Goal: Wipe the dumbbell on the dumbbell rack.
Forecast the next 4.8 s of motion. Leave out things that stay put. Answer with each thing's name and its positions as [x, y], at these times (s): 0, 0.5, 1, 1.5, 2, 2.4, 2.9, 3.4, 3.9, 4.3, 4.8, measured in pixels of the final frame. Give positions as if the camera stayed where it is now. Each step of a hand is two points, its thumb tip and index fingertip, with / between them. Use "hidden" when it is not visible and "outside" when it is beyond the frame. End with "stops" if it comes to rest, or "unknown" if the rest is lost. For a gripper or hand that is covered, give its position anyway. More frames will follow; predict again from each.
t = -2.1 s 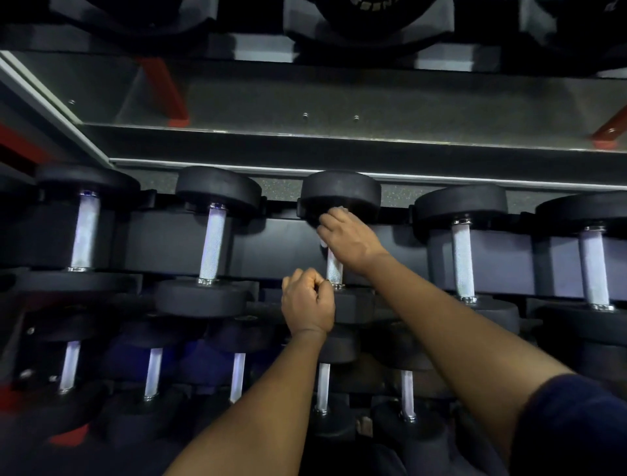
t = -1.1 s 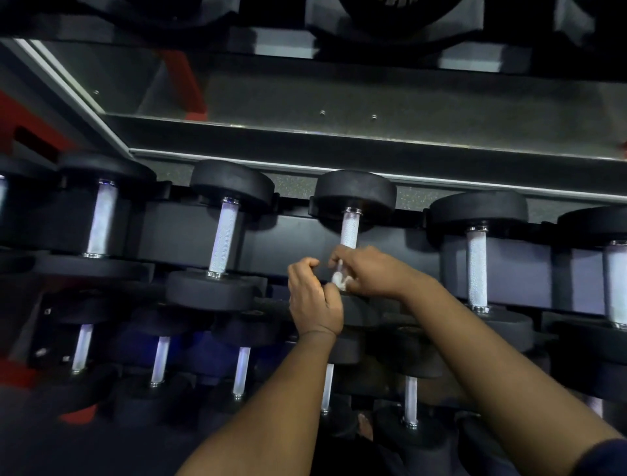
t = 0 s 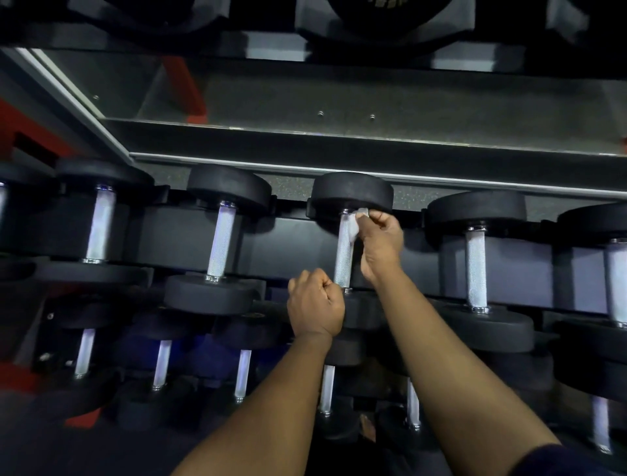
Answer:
crumpled white wipe: [357, 222] [354, 227] [348, 227] [338, 219] [360, 230] [336, 261] [333, 254] [325, 279] [335, 280] [334, 262] [284, 266]
left hand: [328, 283]/[328, 288] [327, 283]/[328, 289] [327, 282]/[327, 289] [327, 282]/[326, 287] [327, 282]/[328, 288] [327, 283]/[329, 289] [325, 282]/[325, 288] [321, 285]/[317, 285] [315, 299]/[318, 286] [291, 289]/[293, 275] [228, 287]/[238, 281]
right hand: [356, 217]/[367, 216] [366, 220]/[363, 220] [353, 222]/[343, 229] [321, 234]/[323, 233] [360, 243]/[351, 233] [353, 280]/[331, 263] [341, 266]/[337, 263] [337, 281]/[333, 282] [350, 282]/[337, 278] [351, 268]/[337, 259] [302, 268]/[290, 269]

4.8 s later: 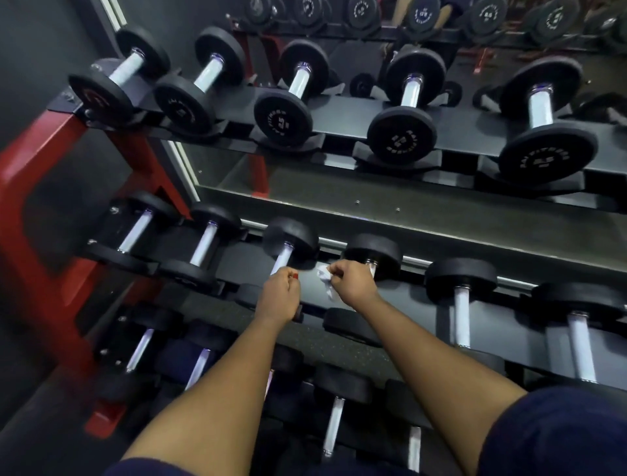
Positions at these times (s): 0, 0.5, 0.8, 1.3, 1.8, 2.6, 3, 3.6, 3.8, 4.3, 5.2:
crumpled white wipe: [325, 276] [288, 272] [281, 273] [275, 273] [277, 265] [269, 262] [276, 251] [292, 254] [275, 282] [289, 254] [258, 276]
left hand: [293, 277]/[297, 277] [253, 271]/[257, 274] [256, 276]/[258, 282] [264, 284]/[252, 290] [258, 282]/[255, 293] [255, 278]/[251, 290] [253, 277]/[250, 288] [253, 278]/[251, 290] [254, 278]/[252, 289] [254, 279]/[251, 290] [256, 278]/[257, 282]
right hand: [336, 278]/[328, 279] [292, 269]/[290, 267] [284, 269]/[284, 268] [280, 271]/[280, 268] [281, 269]/[282, 262] [280, 269]/[283, 267] [280, 269]/[280, 259] [291, 256]/[291, 258] [282, 286]/[273, 283] [290, 258]/[291, 254] [267, 285]/[265, 286]

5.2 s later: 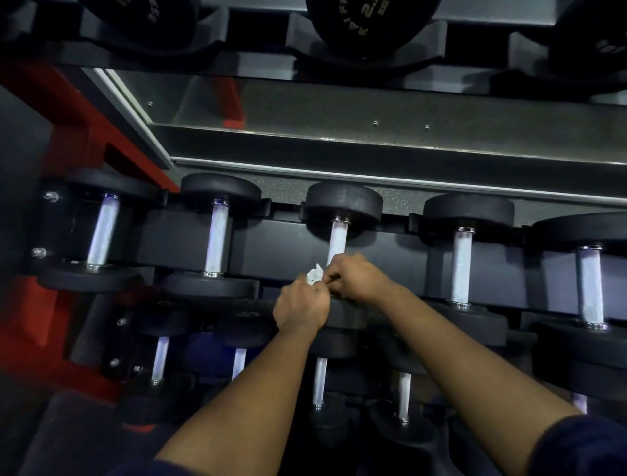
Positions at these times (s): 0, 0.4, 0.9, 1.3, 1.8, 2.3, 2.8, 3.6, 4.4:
crumpled white wipe: [315, 276] [344, 285] [337, 284] [340, 254] [337, 230] [341, 232] [326, 235] [326, 230] [346, 238]
left hand: [315, 282]/[310, 280] [315, 284]/[307, 274] [315, 283]/[309, 280] [315, 284]/[314, 294] stops
right hand: [332, 287]/[328, 289] [357, 282]/[358, 290] [341, 291]/[322, 278] [355, 241]/[363, 232] [358, 227]/[357, 226] [344, 230]/[332, 230] [335, 233]/[335, 230] [344, 254]/[337, 247] [359, 241]/[360, 238]

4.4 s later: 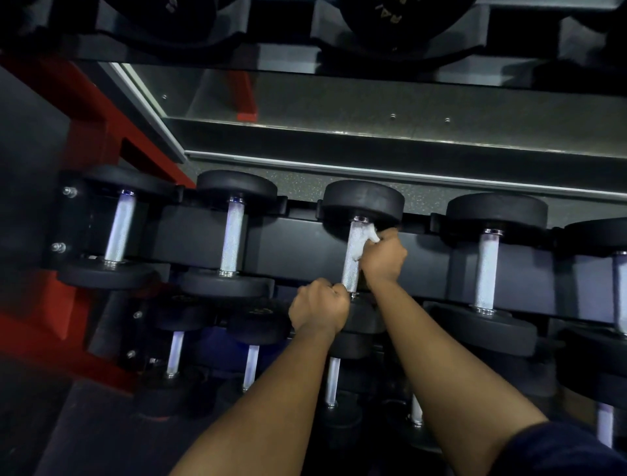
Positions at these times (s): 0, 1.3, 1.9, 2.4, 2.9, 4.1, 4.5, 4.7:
crumpled white wipe: [363, 238] [358, 279] [322, 279] [249, 261] [229, 244] [222, 241] [225, 217] [217, 232]
left hand: [331, 285]/[331, 291] [340, 285]/[328, 296] [314, 289]/[315, 283] [227, 277]/[230, 272] [236, 289]/[211, 264] [237, 293]/[212, 274] [240, 290]/[208, 269] [239, 295]/[206, 270]
right hand: [377, 241]/[378, 238] [362, 282]/[367, 263] [329, 287]/[327, 275] [258, 273]/[250, 256] [242, 246]/[243, 238] [231, 243]/[227, 229] [228, 222]/[230, 213] [221, 246]/[228, 242]

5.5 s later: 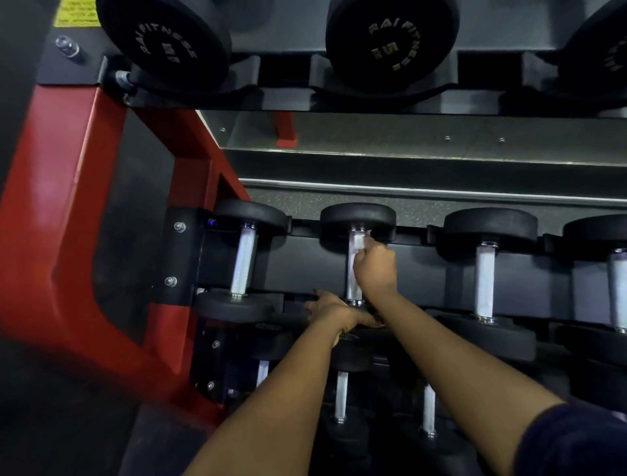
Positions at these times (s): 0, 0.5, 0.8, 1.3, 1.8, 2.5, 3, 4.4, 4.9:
crumpled white wipe: [366, 237] [354, 286] [360, 260] [350, 293] [364, 297] [358, 294] hidden [367, 237] [364, 239]
right hand: [367, 255]/[363, 248] [368, 299]/[364, 298] [361, 261]/[362, 258] [360, 293]/[350, 290] [374, 299]/[369, 297] [366, 298]/[364, 287] [336, 293]/[340, 291] [368, 242]/[362, 238] [368, 245]/[368, 239]

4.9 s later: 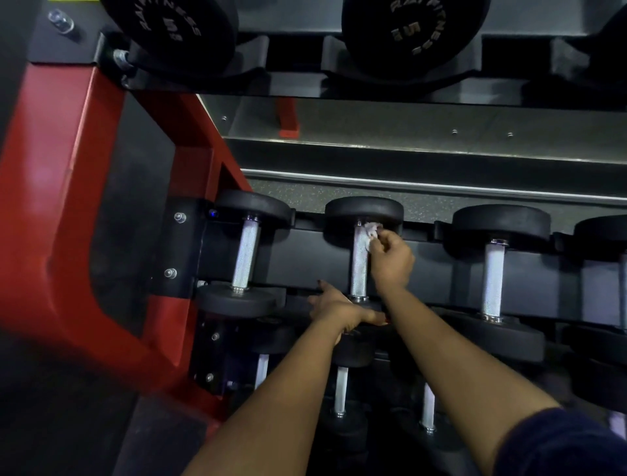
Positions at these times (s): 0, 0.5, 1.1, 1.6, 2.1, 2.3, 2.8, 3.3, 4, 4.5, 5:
crumpled white wipe: [370, 234] [366, 228] [366, 237] [370, 252] [358, 275] [343, 277] [275, 282] [245, 258] [238, 252] [243, 223] hidden
left hand: [390, 318]/[317, 278] [384, 319]/[318, 277] [383, 317]/[317, 276] [383, 317]/[317, 277] [360, 309]/[328, 290] [322, 298]/[306, 287] [241, 296]/[233, 281] [254, 314]/[194, 272] [254, 314]/[198, 275] stops
right hand: [375, 240]/[375, 233] [338, 251]/[346, 241] [359, 238]/[369, 235] [360, 258]/[372, 251] [357, 281]/[360, 282] [340, 284]/[343, 280] [272, 281]/[274, 283] [250, 257]/[254, 246] [245, 250]/[252, 246] [242, 249]/[254, 251] [216, 276]/[219, 268]

